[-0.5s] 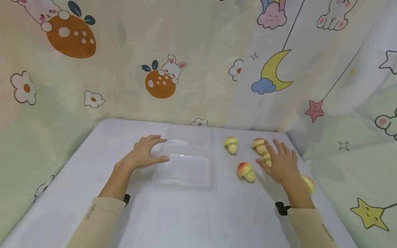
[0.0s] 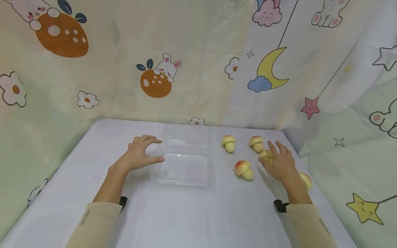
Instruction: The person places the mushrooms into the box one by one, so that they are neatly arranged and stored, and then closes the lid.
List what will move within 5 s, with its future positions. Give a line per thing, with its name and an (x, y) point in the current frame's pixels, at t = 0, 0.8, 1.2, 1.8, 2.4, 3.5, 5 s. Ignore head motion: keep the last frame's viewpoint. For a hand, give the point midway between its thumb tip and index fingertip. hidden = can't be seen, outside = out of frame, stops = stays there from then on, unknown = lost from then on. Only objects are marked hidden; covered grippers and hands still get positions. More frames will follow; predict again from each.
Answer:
yellow toy mushroom with reddish cap: (267, 157) (267, 157) (267, 157) (266, 156) (260, 146) (246, 138) (216, 134)
right hand: (267, 150) (269, 153) (268, 155) (267, 155) (264, 146) (248, 137) (219, 133)

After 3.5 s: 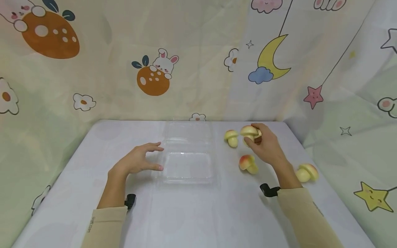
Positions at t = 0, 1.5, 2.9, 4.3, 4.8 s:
yellow toy mushroom with reddish cap: (250, 134) (220, 132) (195, 137) (181, 139) (178, 140)
right hand: (251, 132) (222, 130) (195, 135) (180, 136) (177, 138)

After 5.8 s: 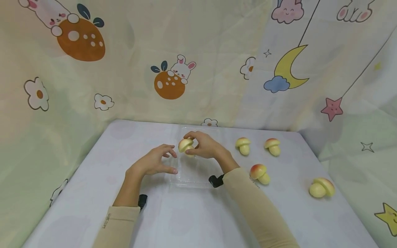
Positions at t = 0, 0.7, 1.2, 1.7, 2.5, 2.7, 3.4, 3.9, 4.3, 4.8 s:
yellow toy mushroom with reddish cap: (187, 147) (186, 154) (188, 158) stops
right hand: (185, 146) (186, 152) (186, 156) (186, 154) (191, 154) (192, 154) (205, 151) (215, 150) (224, 151) (234, 153)

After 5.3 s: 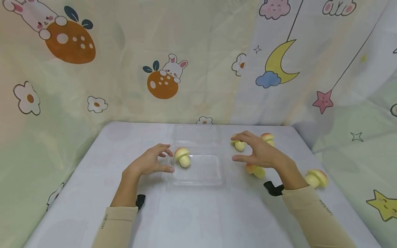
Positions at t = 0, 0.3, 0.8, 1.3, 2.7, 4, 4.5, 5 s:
yellow toy mushroom with reddish cap: (255, 169) (255, 169) (255, 169) (255, 169) (255, 169) (256, 166) (253, 161) (249, 155)
right hand: (234, 150) (240, 150) (244, 152) (247, 154) (253, 163) (256, 165) (253, 160) (250, 154)

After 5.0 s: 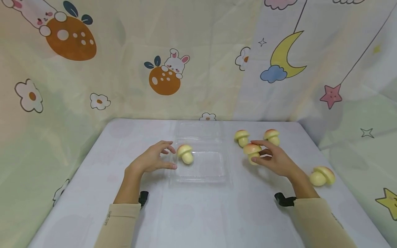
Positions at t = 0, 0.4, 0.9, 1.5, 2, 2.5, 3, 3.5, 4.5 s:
yellow toy mushroom with reddish cap: (252, 153) (247, 149) (238, 145) (230, 144) (223, 142) (213, 142) (206, 145) (203, 146) (201, 153)
right hand: (254, 152) (249, 149) (240, 145) (232, 144) (225, 142) (214, 142) (206, 145) (203, 145) (201, 151)

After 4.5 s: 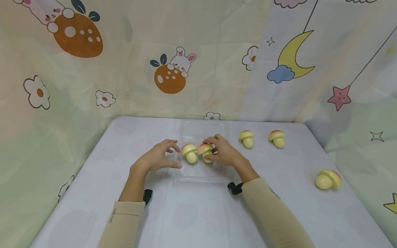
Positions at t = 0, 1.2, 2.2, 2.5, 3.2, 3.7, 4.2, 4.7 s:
right hand: (205, 151) (208, 149) (223, 146) (228, 145) (240, 146) (244, 145) (243, 142) (243, 140)

